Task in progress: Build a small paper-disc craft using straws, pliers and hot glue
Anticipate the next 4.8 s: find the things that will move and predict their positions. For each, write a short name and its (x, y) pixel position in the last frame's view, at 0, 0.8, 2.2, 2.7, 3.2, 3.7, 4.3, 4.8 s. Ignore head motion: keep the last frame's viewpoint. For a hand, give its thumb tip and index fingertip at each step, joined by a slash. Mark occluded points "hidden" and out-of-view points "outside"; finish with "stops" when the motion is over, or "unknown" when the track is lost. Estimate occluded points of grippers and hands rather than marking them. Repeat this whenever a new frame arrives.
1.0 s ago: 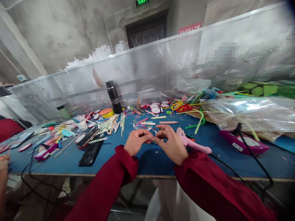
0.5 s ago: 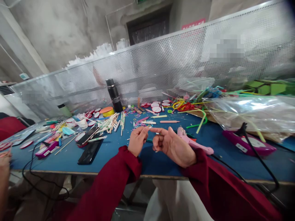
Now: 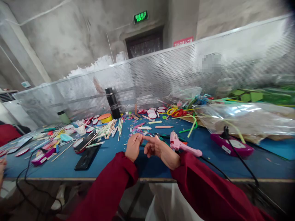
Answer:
left hand: (142, 133)/(142, 143) (154, 145)/(153, 140) (146, 137)/(146, 135) (144, 136)/(144, 138) (134, 130)/(137, 135) (145, 136)/(146, 138) (134, 132)/(138, 132) (146, 139)/(144, 141)
right hand: (155, 135)/(140, 138) (152, 139)/(146, 137) (156, 137)/(152, 128) (154, 140)/(148, 129) (158, 136)/(151, 127) (159, 136)/(152, 127) stops

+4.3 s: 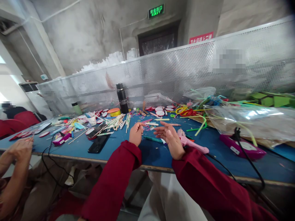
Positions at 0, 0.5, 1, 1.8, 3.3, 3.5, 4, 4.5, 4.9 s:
teal craft knife: (153, 139) (153, 139) (153, 139) (170, 122) (172, 124) stops
left hand: (143, 125)/(146, 126) (153, 134)/(151, 135) (149, 131)/(149, 129) (168, 119)/(169, 121) (151, 122)/(148, 122) (148, 120)/(146, 123) (139, 115)/(145, 118) (145, 121)/(143, 124) (141, 117)/(141, 124)
right hand: (167, 129)/(161, 123) (168, 129)/(162, 123) (161, 133)/(156, 132) (147, 159)/(148, 156) (144, 137)/(138, 125) (142, 138)/(137, 128) (147, 135)/(143, 123) (147, 137)/(144, 124) (146, 133)/(143, 124)

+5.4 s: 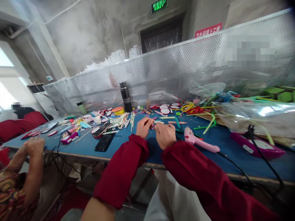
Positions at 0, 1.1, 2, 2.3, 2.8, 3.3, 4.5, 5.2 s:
left hand: (153, 119)/(154, 123) (149, 117)/(146, 126) (146, 118)/(144, 124) (146, 120)/(147, 120) (146, 119)/(147, 118) (150, 113)/(151, 112) (162, 105)/(160, 104) (149, 120)/(147, 117)
right hand: (157, 126)/(155, 129) (151, 129)/(154, 136) (147, 135)/(151, 139) (148, 140)/(151, 142) (147, 143)/(149, 145) (145, 148)/(147, 147) (144, 149)/(141, 150) (158, 125)/(160, 123)

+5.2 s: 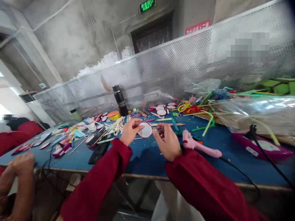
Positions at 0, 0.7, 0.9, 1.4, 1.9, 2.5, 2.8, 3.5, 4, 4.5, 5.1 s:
white paper disc with red rim: (145, 130) (149, 124) (151, 127) (153, 129) (152, 134) (149, 135) (150, 135) (151, 136) (151, 136) (151, 135) (152, 133)
left hand: (144, 126)/(141, 121) (149, 120)/(149, 120) (139, 120)/(140, 120) (139, 133)/(140, 132) (140, 132)/(140, 133) (146, 128)/(145, 125) (149, 129)/(147, 125) (148, 129)/(147, 123) (150, 132)/(148, 125) stops
right hand: (153, 130)/(155, 127) (153, 122)/(154, 123) (155, 123)/(153, 122) (157, 124)/(154, 121) (155, 130)/(150, 127) (151, 130)/(149, 127) (152, 131)/(147, 126) (153, 132)/(149, 127) (151, 131)/(148, 128) (151, 130)/(149, 129) (155, 128)/(152, 127)

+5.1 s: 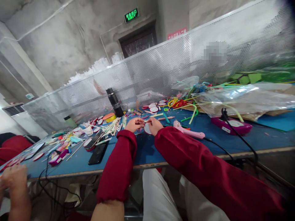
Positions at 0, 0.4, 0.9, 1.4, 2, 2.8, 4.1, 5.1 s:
white paper disc with red rim: (147, 128) (148, 129) (148, 128) (152, 122) (152, 121) (148, 123) (146, 125) (150, 120)
left hand: (145, 126)/(144, 122) (146, 127)/(143, 123) (146, 121)/(143, 120) (148, 126)/(146, 121) (149, 128)/(146, 123) (145, 122)/(147, 121) (139, 117)/(142, 114) (145, 121)/(147, 119)
right hand: (149, 123)/(147, 123) (146, 125)/(144, 125) (144, 121)/(146, 119) (152, 116)/(154, 114) (152, 115)/(153, 115) (149, 118)/(147, 117) (146, 123)/(148, 120) (151, 117)/(153, 116)

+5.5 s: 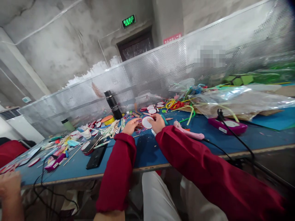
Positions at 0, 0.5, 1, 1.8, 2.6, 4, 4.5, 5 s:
white paper disc with red rim: (147, 122) (145, 126) (142, 125) (144, 123) (145, 124) (146, 125) (144, 128) (143, 131)
left hand: (141, 122)/(143, 119) (143, 120)/(143, 118) (140, 120)/(140, 119) (145, 126)/(143, 123) (139, 119)/(140, 121) (138, 131)/(138, 130) (135, 124)/(136, 125) (137, 125)/(137, 123)
right hand: (148, 119)/(150, 118) (144, 122)/(146, 120) (145, 123)/(146, 125) (148, 122)/(148, 121) stops

